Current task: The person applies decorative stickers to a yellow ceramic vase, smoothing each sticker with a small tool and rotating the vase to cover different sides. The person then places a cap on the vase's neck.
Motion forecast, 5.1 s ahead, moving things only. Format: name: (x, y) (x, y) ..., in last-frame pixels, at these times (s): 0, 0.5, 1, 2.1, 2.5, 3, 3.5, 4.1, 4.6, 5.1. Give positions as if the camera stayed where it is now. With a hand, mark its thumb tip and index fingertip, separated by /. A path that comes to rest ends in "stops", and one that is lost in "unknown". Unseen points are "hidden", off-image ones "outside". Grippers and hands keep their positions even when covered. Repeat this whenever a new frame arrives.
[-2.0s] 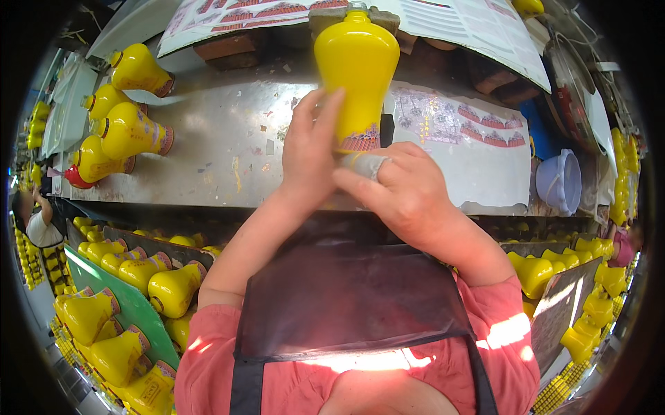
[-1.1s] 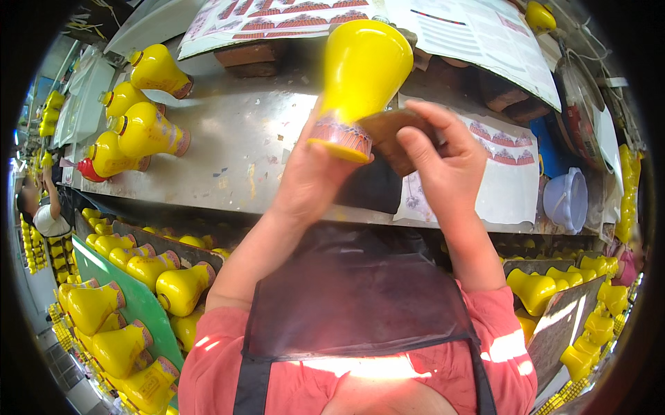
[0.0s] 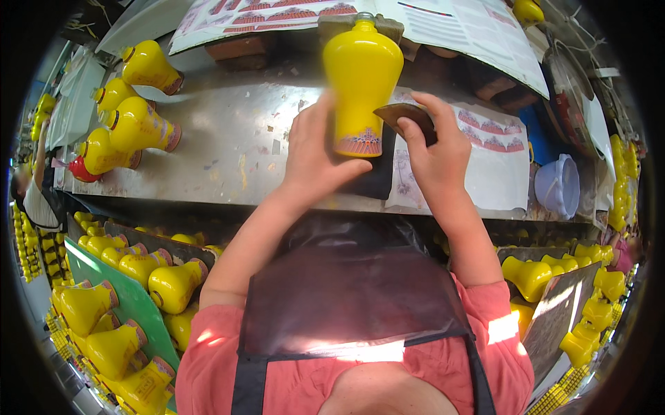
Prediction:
flat brown scraper: (405, 119) (404, 108) hidden (491, 64) (499, 57) (507, 117) (517, 111) (412, 129) (410, 121) (409, 115)
calligraphy label sticker: (499, 16) (499, 16) (499, 16) (499, 16) (497, 25) (514, 52) (515, 60) (381, 34) (372, 84) (370, 70)
left hand: (360, 155)/(330, 90) (352, 119)/(338, 81) (327, 87)/(315, 64) (349, 106)/(334, 72) (352, 110)/(328, 80) (356, 102)/(332, 72) (348, 84)/(327, 53) (351, 73)/(318, 35) (365, 67)/(341, 37) (373, 95)/(355, 38)
right hand: (400, 124)/(410, 103) (399, 114)/(415, 103) (361, 177)/(344, 162) (493, 33)/(496, 26) (505, 35)/(504, 38) (500, 83)/(511, 64) (518, 72)/(519, 66) (397, 90)/(382, 72) (373, 155)/(360, 129) (388, 70)/(379, 34)

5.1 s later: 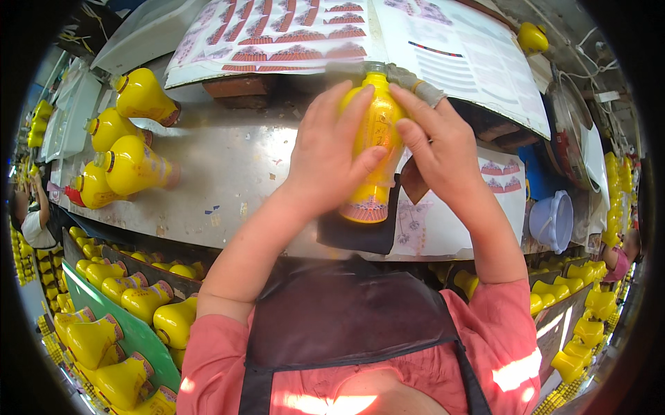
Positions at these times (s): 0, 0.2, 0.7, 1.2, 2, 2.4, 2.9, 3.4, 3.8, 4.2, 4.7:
flat brown scraper: (415, 178) (413, 188) (406, 207) (408, 213) (413, 196) (400, 211) (398, 213) (402, 209) (455, 151) (403, 208) (404, 207)
left hand: (379, 153)/(364, 90) (379, 160)/(351, 92) (353, 159)/(326, 105) (359, 177)/(324, 109) (371, 150)/(342, 90) (353, 162)/(324, 113) (362, 165)/(328, 113) (370, 170)/(327, 113) stops
right hand: (397, 129)/(390, 88) (393, 135)/(379, 97) (392, 159)/(413, 98) (385, 170)/(416, 106) (395, 139)/(407, 85) (385, 164)/(415, 112) (381, 163)/(416, 111) (387, 159)/(411, 110) (450, 107)/(425, 104) (385, 163)/(411, 107) (391, 156)/(411, 107)

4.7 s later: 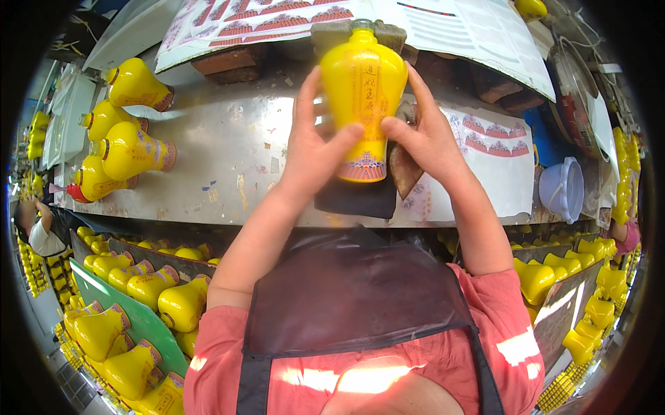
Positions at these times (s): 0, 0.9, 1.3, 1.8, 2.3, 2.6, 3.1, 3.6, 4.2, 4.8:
flat brown scraper: (405, 168) (393, 116) (377, 154) (372, 118) (398, 136) (406, 136) (419, 143) (424, 144) (424, 144) (396, 53)
left hand: (361, 130)/(317, 71) (341, 127)/(315, 77) (340, 131)/(315, 78) (348, 130)/(310, 74) (350, 52)/(350, 43) (343, 47)/(351, 44) (355, 59)/(356, 43) (353, 47)/(354, 44) (350, 59)/(353, 46) (355, 75)/(340, 45)
right hand: (387, 114)/(405, 66) (396, 118)/(404, 99) (391, 157)/(395, 157) (387, 111)/(398, 85) (382, 91)/(376, 59) (380, 89)/(371, 49) (377, 92)/(366, 45) (375, 91)/(368, 40) (377, 92)/(370, 42) (399, 41)/(391, 21)

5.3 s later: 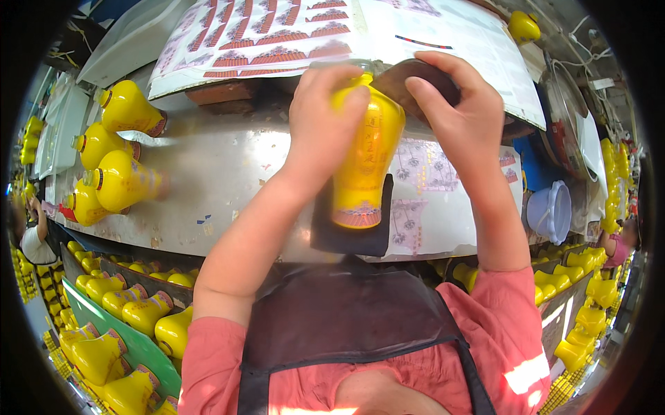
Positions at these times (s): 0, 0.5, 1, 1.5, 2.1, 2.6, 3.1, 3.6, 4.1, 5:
flat brown scraper: (409, 85) (401, 95) (410, 109) (346, 204) (351, 219) (400, 152) (389, 109) (393, 108) (397, 99) (359, 81)
left hand: (358, 92)/(354, 77) (350, 88)/(355, 81) (346, 85)/(352, 82) (327, 81)/(352, 80) (357, 103)/(352, 82) (321, 91)/(344, 81) (359, 126)/(342, 88) (369, 127)/(346, 86) (345, 97)/(352, 86) (379, 120)/(337, 70)
right hand: (409, 80)/(411, 56) (404, 92)/(415, 67) (409, 104)/(422, 78) (367, 219)/(355, 215) (373, 222)/(361, 216) (396, 164)/(404, 146) (395, 103)/(406, 78) (399, 93)/(414, 76) (397, 86)/(412, 71) (359, 69)/(354, 50)

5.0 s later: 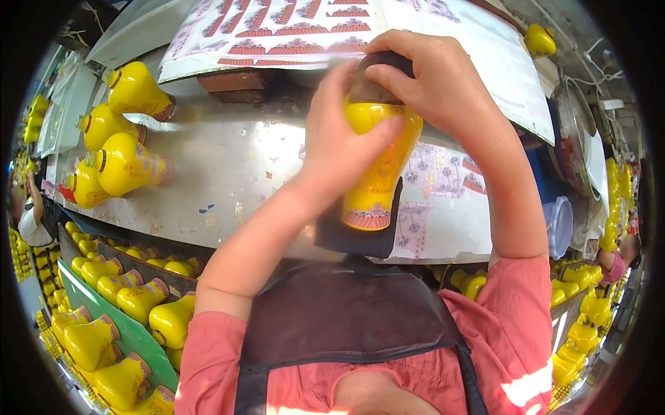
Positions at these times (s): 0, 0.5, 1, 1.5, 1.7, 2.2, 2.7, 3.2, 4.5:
yellow ceramic vase: (375, 153) (378, 150) (375, 149) (374, 142) (374, 137) (370, 143) stops
flat brown scraper: (378, 81) (395, 77) (401, 90) (362, 171) (368, 147) (367, 211) (408, 167) (413, 118) (405, 165)
calligraphy label sticker: (387, 150) (385, 143) (378, 141) (378, 132) (378, 124) (372, 137) (368, 139) (377, 140) (395, 133)
left hand: (394, 121)/(355, 67) (364, 90)/(361, 70) (357, 104)/(358, 84) (352, 89)/(364, 78) (350, 87)/(365, 79) (355, 110)/(349, 79) (363, 146)/(321, 101) (382, 174)/(324, 106) (365, 208)/(350, 149)
right hand: (379, 69)/(375, 49) (395, 65)/(395, 44) (408, 77)/(414, 72) (380, 190)/(372, 182) (371, 213)/(367, 202) (389, 214)/(383, 212) (407, 178)/(419, 171) (419, 108)/(426, 90) (404, 192)/(404, 186)

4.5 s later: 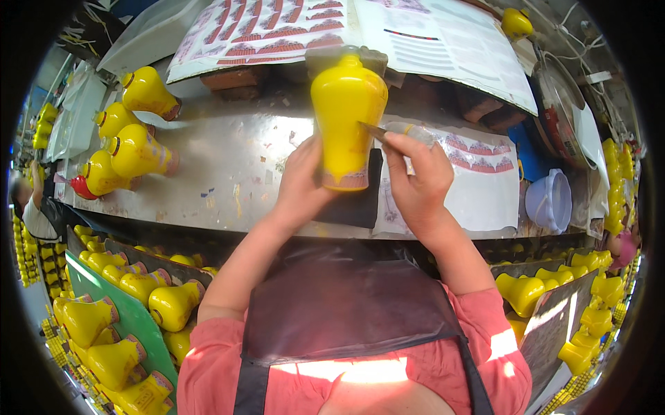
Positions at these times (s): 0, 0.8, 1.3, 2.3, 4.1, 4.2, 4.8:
flat brown scraper: (380, 135) (408, 191) (418, 209) (437, 245) (395, 127) (392, 133) (396, 178)
purple flower sticker: (393, 210) (393, 210) (393, 210) (416, 208) (351, 106) (350, 105) (352, 112)
left hand: (351, 183)/(333, 129) (338, 156)/(299, 98) (349, 134)/(302, 89) (374, 212)/(378, 192) (358, 134)/(308, 85) (358, 134)/(308, 84) (334, 133)/(309, 95)
right hand: (384, 162)/(379, 151) (395, 155)/(386, 137) (403, 244)/(409, 216) (429, 199)/(417, 203) (365, 76)/(363, 60) (363, 78)/(358, 58) (372, 132)/(388, 85)

